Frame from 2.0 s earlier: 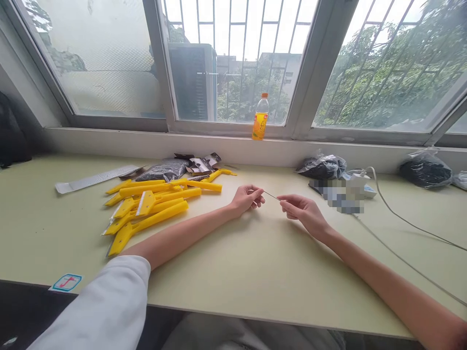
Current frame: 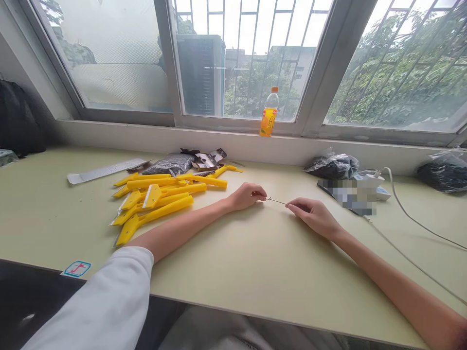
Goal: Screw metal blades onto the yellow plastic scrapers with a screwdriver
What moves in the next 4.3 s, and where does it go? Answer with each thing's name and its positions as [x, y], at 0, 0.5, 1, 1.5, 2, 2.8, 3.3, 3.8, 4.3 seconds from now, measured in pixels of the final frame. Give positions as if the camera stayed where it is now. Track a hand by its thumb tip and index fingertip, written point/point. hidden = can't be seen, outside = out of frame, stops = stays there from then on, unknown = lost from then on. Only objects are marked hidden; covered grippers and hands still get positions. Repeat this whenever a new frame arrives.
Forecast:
right hand: [288, 205]/[287, 210] [288, 204]/[286, 208] [287, 204]/[286, 208] [286, 205]/[285, 209] [287, 207]/[284, 209] [286, 208]/[282, 208] [288, 205]/[282, 202] [291, 201]/[293, 208] [287, 207]/[295, 215]

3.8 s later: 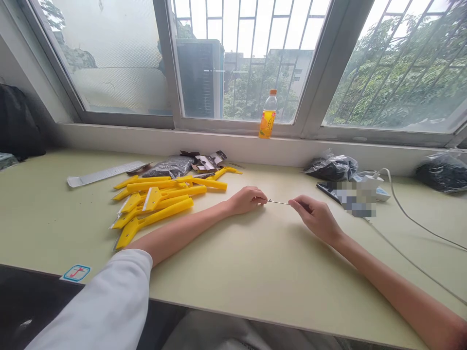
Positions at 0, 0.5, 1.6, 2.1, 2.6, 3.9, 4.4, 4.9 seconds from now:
small screwdriver with clear handle: [291, 204] [287, 208] [287, 202] [291, 201] [293, 203] [294, 204] [305, 203] [306, 207]
right hand: [291, 203]/[293, 209] [287, 209]/[295, 217] [290, 204]/[287, 202] [298, 197]/[295, 203] [298, 198]/[297, 204] [300, 197]/[299, 205] [308, 193]/[309, 202] [308, 195]/[310, 205]

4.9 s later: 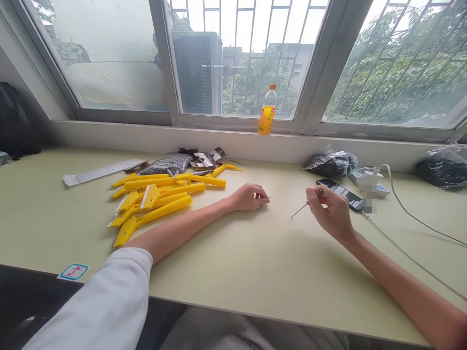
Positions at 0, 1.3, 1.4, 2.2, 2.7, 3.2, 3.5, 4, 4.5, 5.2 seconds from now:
small screwdriver with clear handle: [306, 203] [303, 200] [301, 200] [293, 201] [292, 204] stops
tiny metal screw: [269, 197] [270, 197] [270, 196] [270, 197] [269, 199] [271, 200] [262, 206] stops
left hand: [269, 202]/[269, 203] [268, 199]/[268, 202] [268, 198]/[268, 201] [270, 199]/[271, 200] [268, 204]/[269, 206] [270, 202]/[272, 203] [272, 197]/[275, 197] [277, 196]/[279, 195] stops
right hand: [308, 191]/[310, 201] [296, 196]/[297, 206] [295, 197]/[295, 207] [290, 201]/[292, 206] [290, 201]/[290, 209] [285, 206]/[284, 209] [285, 207]/[286, 208] [288, 205]/[289, 205] [288, 205]/[289, 205] [289, 205]/[284, 204]

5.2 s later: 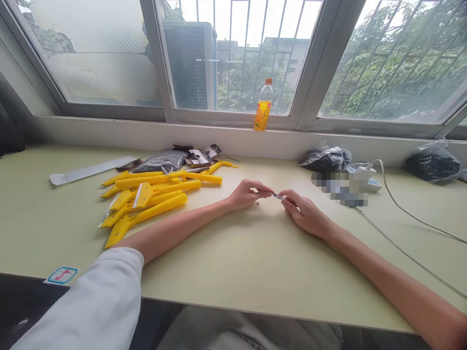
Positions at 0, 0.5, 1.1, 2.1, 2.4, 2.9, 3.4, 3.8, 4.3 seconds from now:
small screwdriver with clear handle: [287, 201] [302, 190] [290, 194] [286, 194] [286, 195] [285, 195] [289, 201] [290, 196] [291, 196]
tiny metal screw: [258, 203] [265, 205] [274, 208] stops
left hand: [273, 195]/[276, 193] [273, 203]/[274, 204] [275, 211]/[273, 214] [273, 212]/[273, 215] [273, 212]/[273, 215] [273, 211]/[273, 214] [274, 211]/[274, 214] [274, 211]/[274, 214] [275, 209]/[275, 209]
right hand: [284, 202]/[279, 200] [300, 185]/[299, 183] [296, 191]/[295, 191] [287, 193]/[288, 195] [287, 193]/[286, 195] [286, 196]/[286, 196] [283, 202]/[289, 201] [286, 196]/[291, 197] [288, 195]/[291, 197]

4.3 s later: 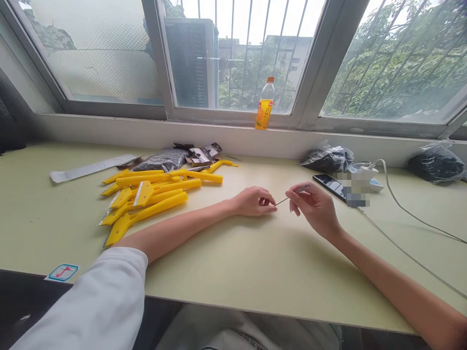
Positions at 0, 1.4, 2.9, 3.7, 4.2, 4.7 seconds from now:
tiny metal screw: [276, 205] [266, 193] stops
left hand: [276, 208]/[276, 209] [265, 196]/[265, 193] stops
right hand: [289, 194]/[293, 196] [290, 191]/[286, 189] stops

